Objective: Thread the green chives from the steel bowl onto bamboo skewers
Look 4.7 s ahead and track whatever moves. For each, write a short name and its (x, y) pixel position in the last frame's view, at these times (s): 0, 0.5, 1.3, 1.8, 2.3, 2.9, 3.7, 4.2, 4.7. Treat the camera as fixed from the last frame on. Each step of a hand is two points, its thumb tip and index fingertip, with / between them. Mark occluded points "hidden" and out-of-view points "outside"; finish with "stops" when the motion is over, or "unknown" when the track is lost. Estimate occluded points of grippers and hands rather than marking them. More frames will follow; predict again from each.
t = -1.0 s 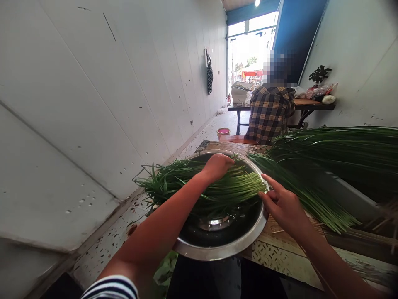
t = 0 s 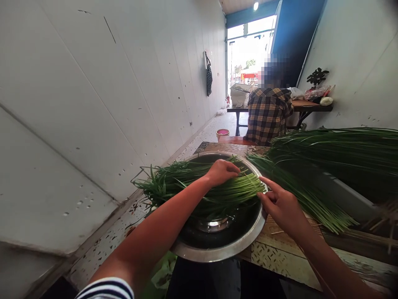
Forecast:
left hand: (238, 174)/(241, 172) (241, 174)/(243, 172) (240, 174)/(243, 172) (240, 177)/(246, 177) (227, 169)/(228, 168) (234, 168)/(238, 169) (242, 171)/(242, 171) (243, 173)/(242, 173) (247, 175)/(244, 176)

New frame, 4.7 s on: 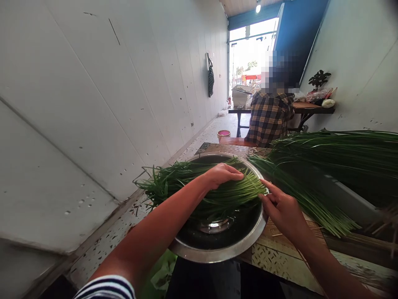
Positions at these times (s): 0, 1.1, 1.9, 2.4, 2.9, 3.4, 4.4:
bamboo skewer of green chives: (242, 189) (240, 183) (237, 183) (236, 183) (240, 187) (240, 185) (241, 189)
left hand: (248, 177)/(244, 178) (246, 165)/(243, 167) (241, 174)/(240, 173) (247, 175)/(245, 176) (250, 175)/(250, 174) (239, 164)/(239, 164) (234, 168)/(234, 167)
right hand: (260, 194)/(258, 180) (260, 189)/(253, 193) (260, 193)/(255, 192) (260, 195)/(251, 193) (259, 191)/(253, 194) (260, 196)/(257, 201) (260, 196)/(256, 199)

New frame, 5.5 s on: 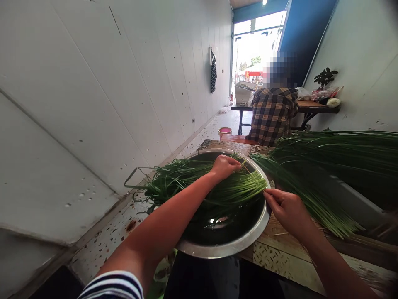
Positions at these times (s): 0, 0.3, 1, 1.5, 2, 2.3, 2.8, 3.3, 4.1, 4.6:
left hand: (242, 168)/(241, 166) (242, 168)/(242, 166) (241, 167)/(242, 165) (232, 164)/(236, 165) (232, 168)/(231, 170) (240, 166)/(239, 165) (240, 166)/(239, 166) (240, 166)/(239, 165) (232, 163)/(233, 164) (228, 167)/(228, 169)

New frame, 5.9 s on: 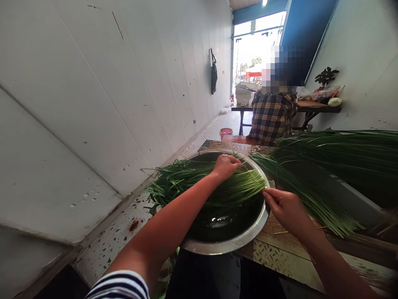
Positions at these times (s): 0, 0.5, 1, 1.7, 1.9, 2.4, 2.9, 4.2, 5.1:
left hand: (241, 166)/(241, 165) (240, 166)/(241, 165) (241, 166)/(241, 165) (241, 166)/(243, 166) (240, 166)/(243, 167) (232, 163)/(235, 165) (234, 165)/(234, 166) (232, 168)/(233, 170) (237, 167)/(241, 166)

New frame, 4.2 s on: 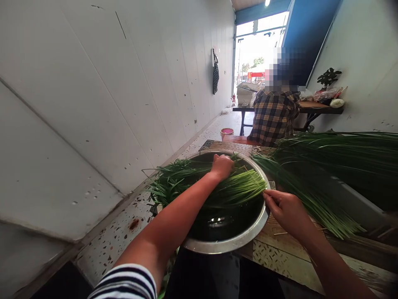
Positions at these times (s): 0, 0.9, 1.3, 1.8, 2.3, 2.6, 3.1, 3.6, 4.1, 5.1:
left hand: (233, 169)/(234, 170) (238, 168)/(241, 166) (238, 168)/(241, 166) (240, 170)/(244, 169) (229, 166)/(228, 167) (231, 169)/(230, 170) (238, 168)/(239, 168) stops

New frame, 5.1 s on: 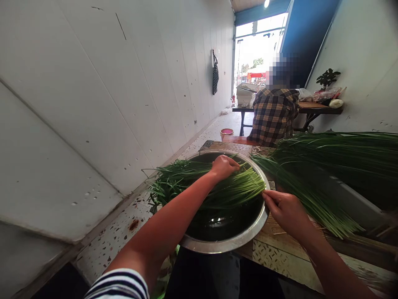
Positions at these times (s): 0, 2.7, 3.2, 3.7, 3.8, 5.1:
bamboo skewer of green chives: (243, 184) hidden outside (350, 206) (351, 209) (318, 198)

